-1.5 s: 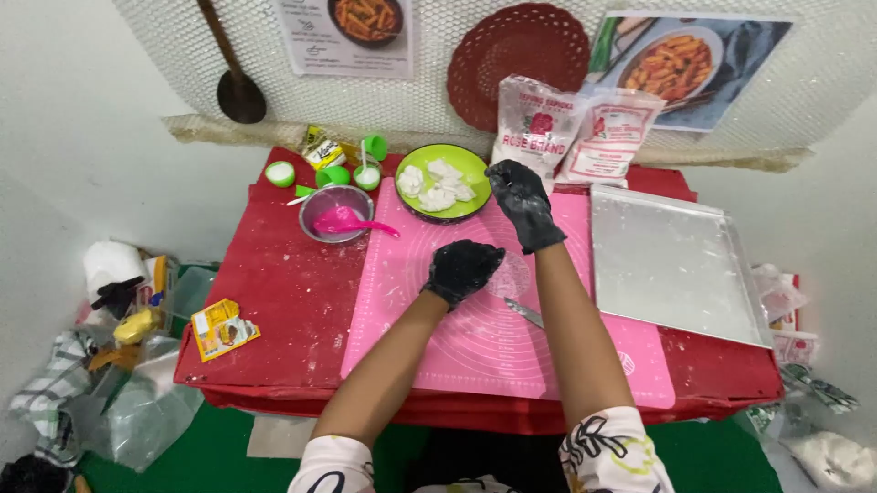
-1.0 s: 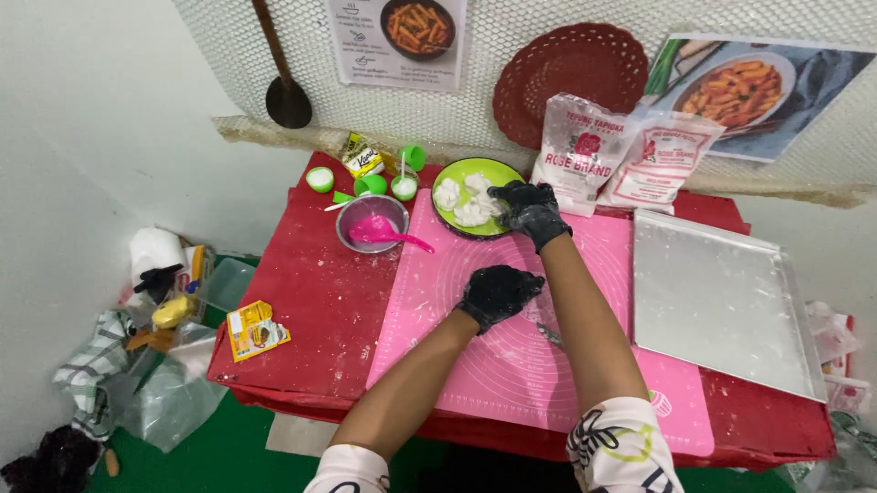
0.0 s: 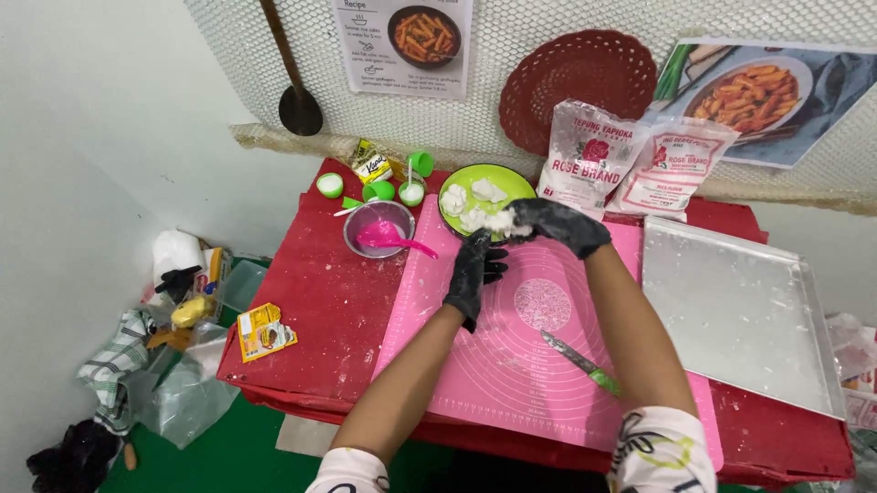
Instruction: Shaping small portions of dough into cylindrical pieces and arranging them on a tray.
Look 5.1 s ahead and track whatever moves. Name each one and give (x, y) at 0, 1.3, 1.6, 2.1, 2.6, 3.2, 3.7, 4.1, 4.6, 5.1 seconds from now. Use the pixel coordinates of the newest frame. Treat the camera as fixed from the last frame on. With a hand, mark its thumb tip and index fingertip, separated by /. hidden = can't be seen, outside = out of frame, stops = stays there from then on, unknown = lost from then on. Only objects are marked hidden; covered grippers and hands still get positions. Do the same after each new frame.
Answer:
white dough piece: (499, 222) (511, 253) (488, 250) (485, 256) (475, 266) (479, 268) (476, 272) (477, 277) hidden hidden
white dough lump: (518, 229) (527, 245) (535, 231) (511, 217) stops
left hand: (485, 235)/(492, 233) (506, 249)/(505, 245) (485, 239)/(496, 237) (472, 233)/(486, 230) (478, 238)/(468, 248) (470, 235)/(463, 256) (475, 221)/(471, 257) (480, 232)/(485, 243) (471, 232)/(474, 252) (444, 226)/(454, 243)
right hand: (520, 209)/(512, 201) (513, 258)/(508, 244) (537, 211)/(521, 218) (517, 208)/(516, 193) (540, 316)/(528, 297) (528, 327)/(527, 314) (523, 245)/(521, 240) (514, 197)/(512, 194) (455, 219)/(456, 213) (417, 237)/(421, 226)

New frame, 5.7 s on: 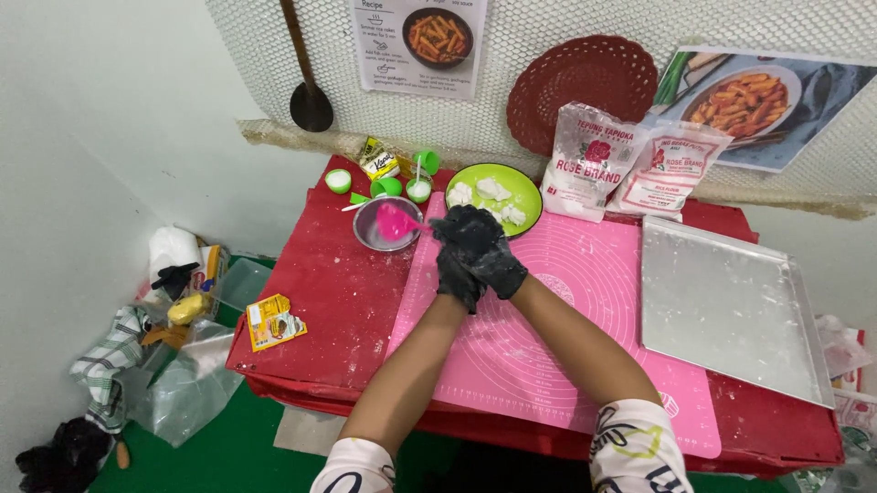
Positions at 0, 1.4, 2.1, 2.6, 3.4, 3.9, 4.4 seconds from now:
pink plastic spoon: (407, 223) (477, 248) (467, 260) (477, 241) (402, 223) (419, 202) (474, 245)
left hand: (384, 243)/(411, 245) (406, 217)/(438, 201) (402, 223)/(442, 202) (414, 214)/(442, 203) (443, 228)/(461, 236) (435, 226)/(456, 234) (432, 223)/(456, 231)
right hand: (431, 233)/(433, 226) (537, 289)/(524, 275) (536, 300)/(509, 285) (534, 281)/(527, 267) (429, 231)/(432, 220) (475, 207)/(461, 203) (523, 265)/(515, 251)

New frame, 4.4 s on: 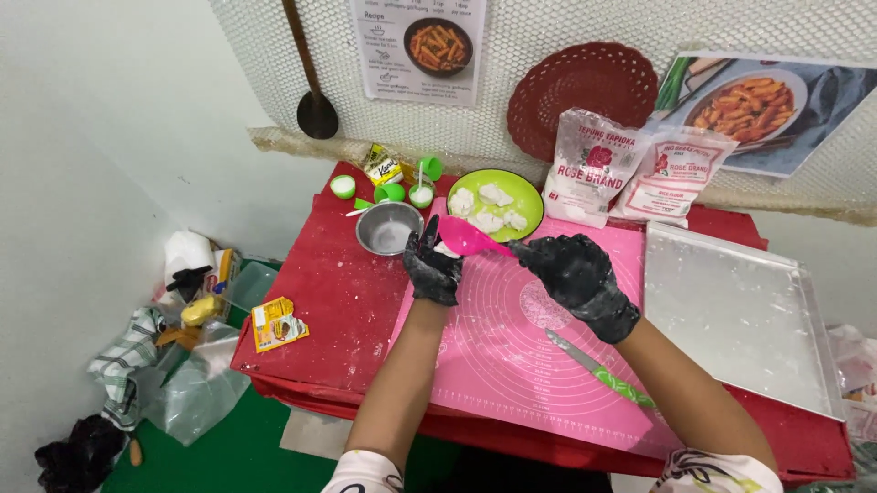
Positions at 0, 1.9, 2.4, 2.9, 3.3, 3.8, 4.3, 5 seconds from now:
pink plastic spoon: (478, 241) (400, 229) stops
white dough piece: (447, 249) (506, 272) (557, 262) (542, 254) (530, 247) (516, 240) (534, 251) (529, 274)
left hand: (438, 221)/(462, 230) (486, 225)/(514, 240) (490, 221)/(525, 219) (472, 221)/(511, 214) (497, 226)/(530, 224) (527, 239)/(519, 238) (544, 261)/(534, 246) (529, 284)/(532, 259)
right hand: (526, 261)/(518, 247) (557, 240)/(551, 236) (552, 245)/(552, 242) (608, 229)/(590, 264) (605, 235)/(585, 260) (570, 238)/(545, 233) (561, 246)/(555, 237) (523, 285)/(522, 265)

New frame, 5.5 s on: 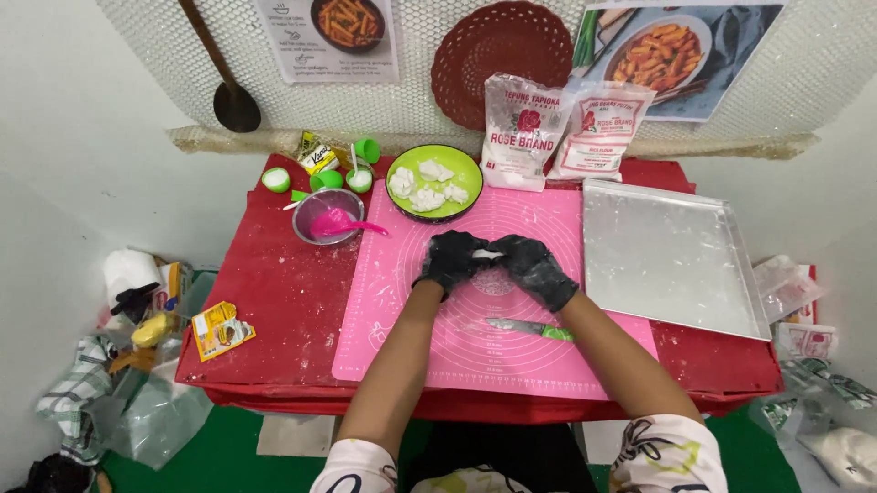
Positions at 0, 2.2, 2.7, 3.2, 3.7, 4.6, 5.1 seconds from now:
knife with green handle: (534, 329) (534, 329) (534, 329) (534, 329) (544, 326) (649, 276) (656, 283)
white dough piece: (486, 255) hidden hidden (511, 276) (511, 276) (511, 276) hidden
left hand: (494, 260)/(483, 247) (474, 234)/(470, 220) (472, 227)/(467, 214) (466, 228)/(466, 214) (466, 230)/(470, 216) (491, 245)/(481, 219) (461, 225)/(466, 211)
right hand: (495, 260)/(487, 248) (480, 265)/(472, 240) (472, 247)/(474, 221) (521, 333)/(519, 286) (551, 337)/(539, 314) (636, 275)/(652, 260) (532, 235)/(510, 220)

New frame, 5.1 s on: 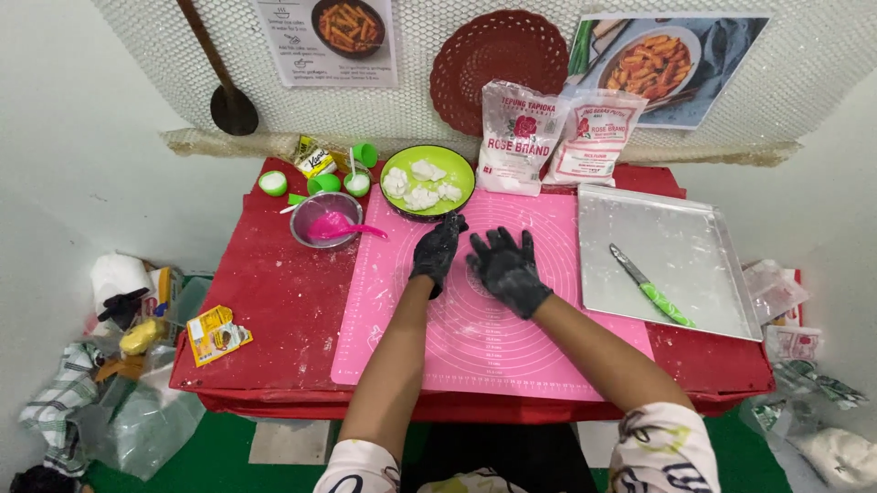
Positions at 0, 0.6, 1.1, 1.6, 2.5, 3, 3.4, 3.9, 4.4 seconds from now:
right hand: (526, 240)/(504, 225) (468, 276)/(470, 242) (496, 320)/(494, 288) (471, 231)/(479, 208) (487, 327)/(494, 287) (488, 216)/(476, 206) (505, 249)/(493, 231) (479, 325)/(486, 283) (470, 226)/(476, 203)

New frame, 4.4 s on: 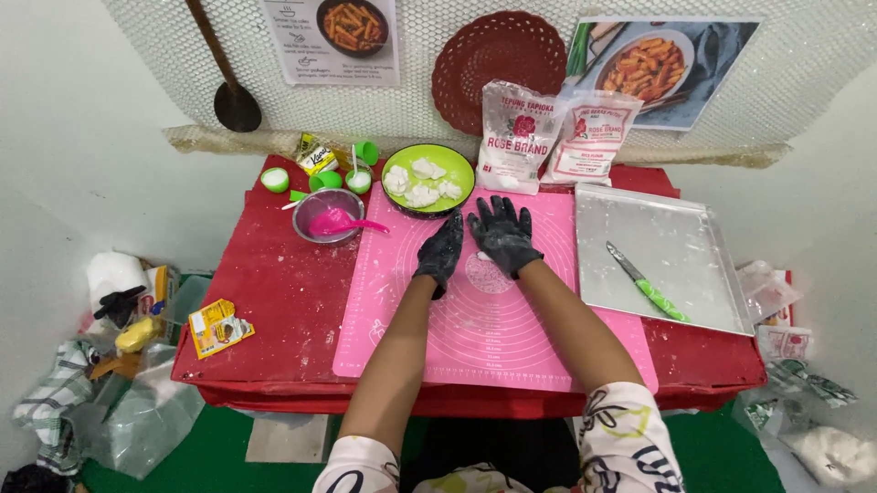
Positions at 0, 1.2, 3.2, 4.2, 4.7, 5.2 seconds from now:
right hand: (469, 224)/(474, 202) (470, 266)/(469, 233) (458, 234)/(462, 208) (471, 318)/(472, 276) (461, 229)/(464, 203) (463, 288)/(464, 245)

